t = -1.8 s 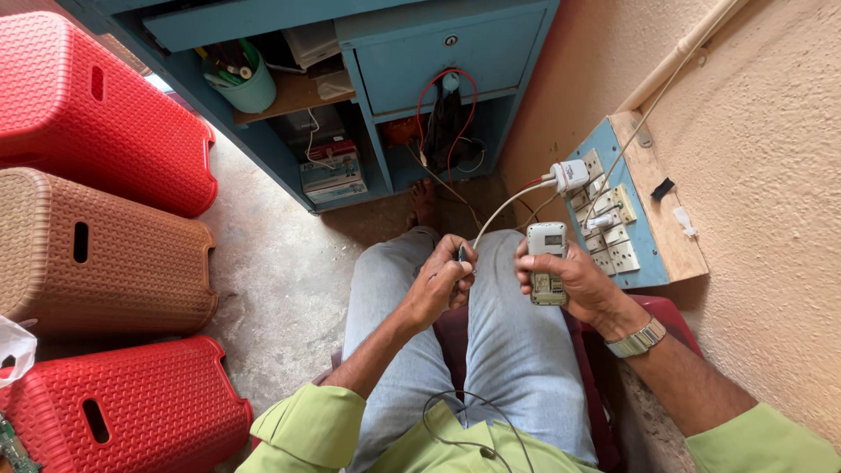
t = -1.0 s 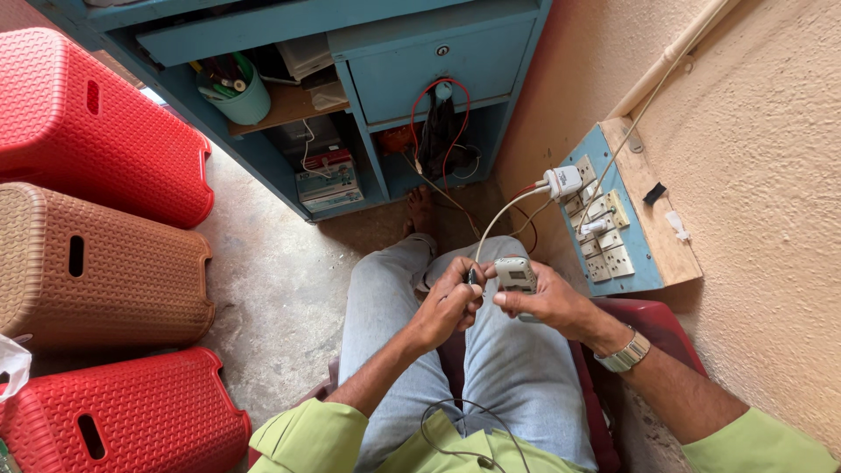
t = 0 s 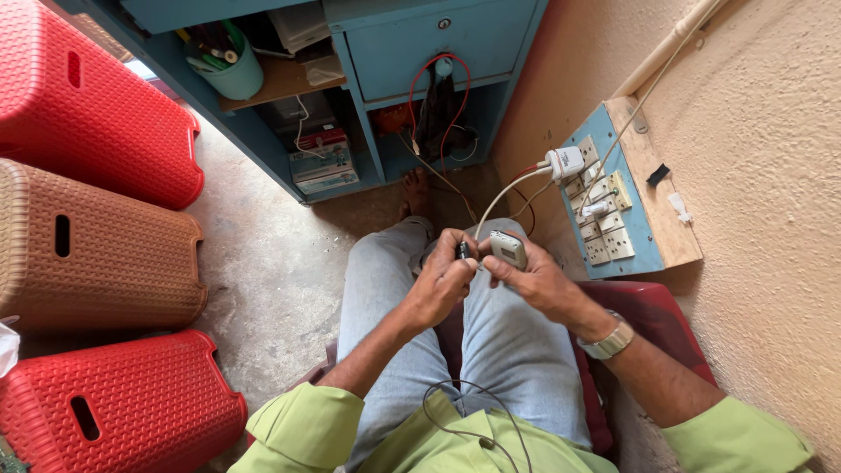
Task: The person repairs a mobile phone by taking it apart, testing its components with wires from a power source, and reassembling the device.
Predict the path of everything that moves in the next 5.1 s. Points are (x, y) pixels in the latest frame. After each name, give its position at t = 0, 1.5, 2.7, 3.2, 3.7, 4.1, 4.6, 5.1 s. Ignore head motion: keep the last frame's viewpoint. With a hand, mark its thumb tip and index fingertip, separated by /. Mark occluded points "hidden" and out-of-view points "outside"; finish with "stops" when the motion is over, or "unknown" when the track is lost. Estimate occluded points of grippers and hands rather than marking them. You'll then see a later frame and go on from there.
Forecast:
small white phone with open back: (507, 251) (518, 228) (525, 224) (532, 220) (532, 222) (557, 220) (566, 226) (563, 223)
small black phone battery: (463, 251) (467, 255) (445, 255) (453, 240) (451, 246) (450, 238) (476, 272) (533, 345)
left hand: (470, 261)/(470, 252) (463, 244)/(474, 248) (478, 251)/(478, 257) (460, 250)/(472, 229) (454, 253)/(469, 239) (452, 228)/(465, 227) outside/(532, 466) (526, 399)/(530, 335)
right hand: (489, 263)/(478, 253) (486, 255)/(486, 240) (491, 244)/(494, 225) (497, 238)/(498, 220) (496, 239)/(499, 220) (522, 228)/(527, 209) (532, 231)/(535, 214) (529, 232)/(533, 214)

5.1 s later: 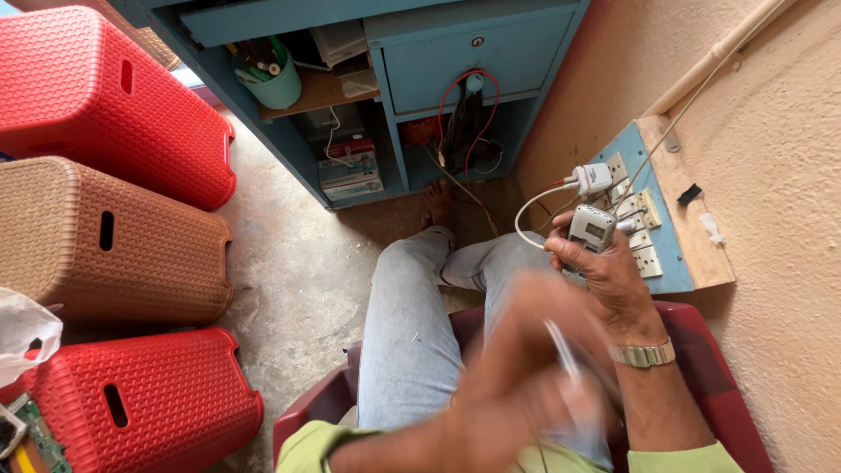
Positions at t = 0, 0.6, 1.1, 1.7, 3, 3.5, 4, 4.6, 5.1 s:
small white phone with open back: (587, 238) (559, 239) (538, 244) (543, 241) (528, 244) (522, 245) (521, 246) (523, 251) (522, 254)
small black phone battery: (562, 352) (473, 270) (476, 265) (470, 251) (478, 255) (481, 256) (480, 255) (480, 259) (481, 262)
left hand: (555, 404)/(560, 343) (480, 251)/(495, 254) (479, 261)/(498, 246) (482, 247)/(493, 246) (477, 270)/(495, 242) (480, 268)/(494, 244) (487, 266)/(497, 246) (489, 276)/(502, 242) (493, 277)/(501, 244)
right hand: (552, 245)/(557, 227) (525, 251)/(527, 233) (508, 260)/(510, 244) (510, 257)/(513, 241) (500, 261)/(502, 244) (496, 262)/(496, 245) (496, 263)/(497, 246) (500, 269)/(498, 250) (504, 271)/(502, 253)

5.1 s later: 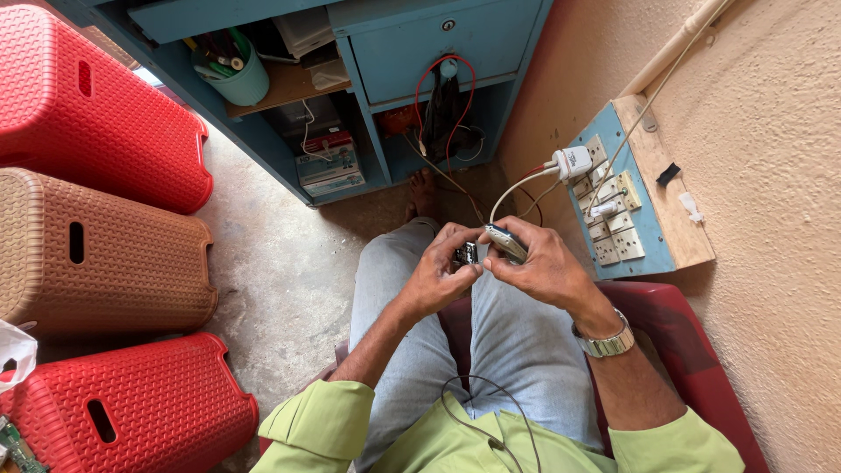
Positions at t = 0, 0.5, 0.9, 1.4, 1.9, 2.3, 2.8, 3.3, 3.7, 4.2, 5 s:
small white phone with open back: (506, 243) (504, 245) (502, 247) (534, 227) (564, 235) (556, 235) (550, 248) (552, 237) (543, 230) (530, 256) (550, 226)
white charger cable with bare wire ends: (513, 188) (513, 188) (513, 188) (500, 199) (500, 199) (496, 200) (494, 201) (499, 195) stops
left hand: (478, 268)/(485, 233) (476, 269)/(485, 238) (473, 268)/(483, 248) (466, 274)/(475, 262) (463, 275)/(467, 267) (455, 270)/(455, 253) stops
right hand: (489, 261)/(486, 243) (487, 263)/(483, 243) (485, 265)/(483, 243) (502, 239)/(507, 231) (537, 248)/(538, 239) (531, 246)/(533, 247) (524, 252)/(520, 244) (540, 236)/(525, 222) (536, 242)/(535, 227) (532, 267)/(531, 251) (556, 235)/(530, 202)

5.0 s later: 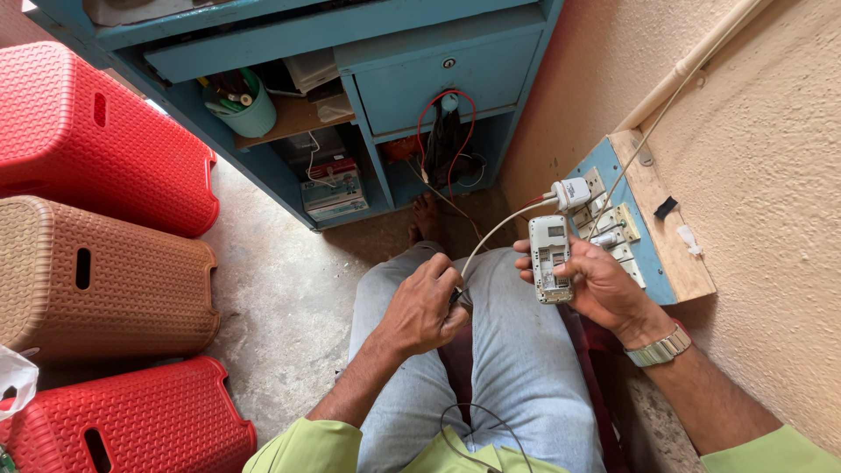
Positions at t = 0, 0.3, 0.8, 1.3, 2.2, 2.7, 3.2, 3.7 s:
small white phone with open back: (551, 259) (545, 257) (547, 261) (541, 262) (540, 263) (544, 263) (547, 255) (541, 241)
left hand: (454, 307)/(456, 286) (454, 307)/(456, 286) (451, 308)/(455, 287) (453, 307)/(455, 287) (453, 307)/(455, 290) (453, 308)/(455, 290) (456, 309)/(456, 293) (470, 316)/(465, 298)
right hand: (557, 268)/(531, 234) (548, 259)/(529, 233) (553, 264)/(529, 244) (543, 274)/(525, 242) (547, 251)/(526, 241) (552, 240)/(525, 245) (571, 231)/(530, 228) (541, 225)/(531, 219)

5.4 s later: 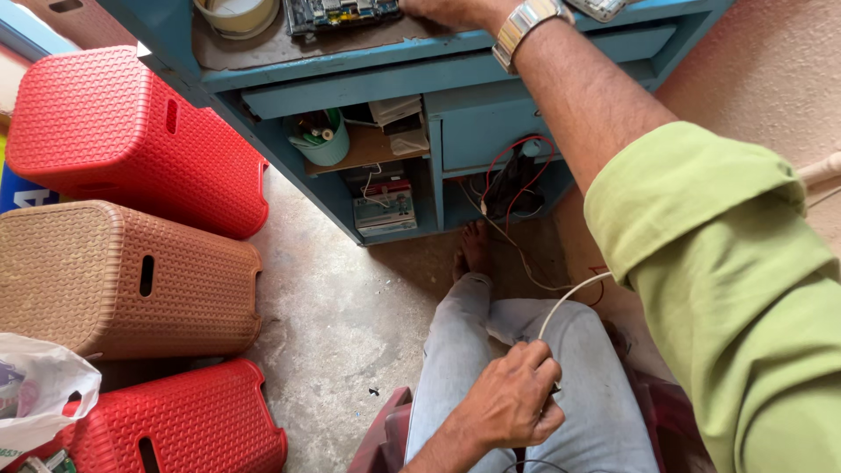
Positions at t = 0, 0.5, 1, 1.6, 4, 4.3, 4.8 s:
white charger cable with bare wire ends: (565, 297) (565, 289) (570, 286) (546, 321) (562, 298) (565, 302) (581, 305)
opened tablet with exposed battery and circuit board: (342, 11) (342, 11) (342, 11) (332, 12) (435, 7) (550, 196) (598, 409)
left hand: (552, 403)/(548, 382) (547, 401)/(544, 382) (545, 400)/(544, 379) (547, 401)/(545, 380) (540, 395)/(536, 375) (536, 389)/(529, 366) (520, 357)/(511, 338)
right hand: (405, 1)/(420, 18) outside/(452, 1) unknown

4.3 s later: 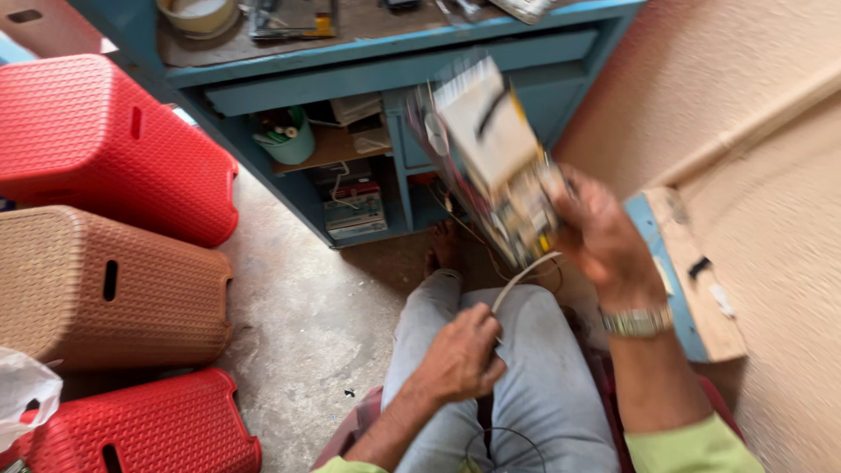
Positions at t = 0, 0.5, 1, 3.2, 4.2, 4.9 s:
small black phone battery: hidden (471, 320) (469, 320) (494, 339) (495, 349) (502, 352)
white charger cable with bare wire ends: (519, 276) (534, 277) (531, 288) (540, 280) stops
opened tablet with exposed battery and circuit board: (484, 164) (555, 373) (514, 399) stops
left hand: (498, 360)/(491, 339) (481, 331)/(472, 315) (474, 329)/(468, 313) (496, 353)/(493, 332) (499, 359)/(501, 355) (509, 366)/(509, 357)
right hand: (559, 187)/(532, 172) (608, 343)/(589, 342) (543, 358)/(535, 364) unknown

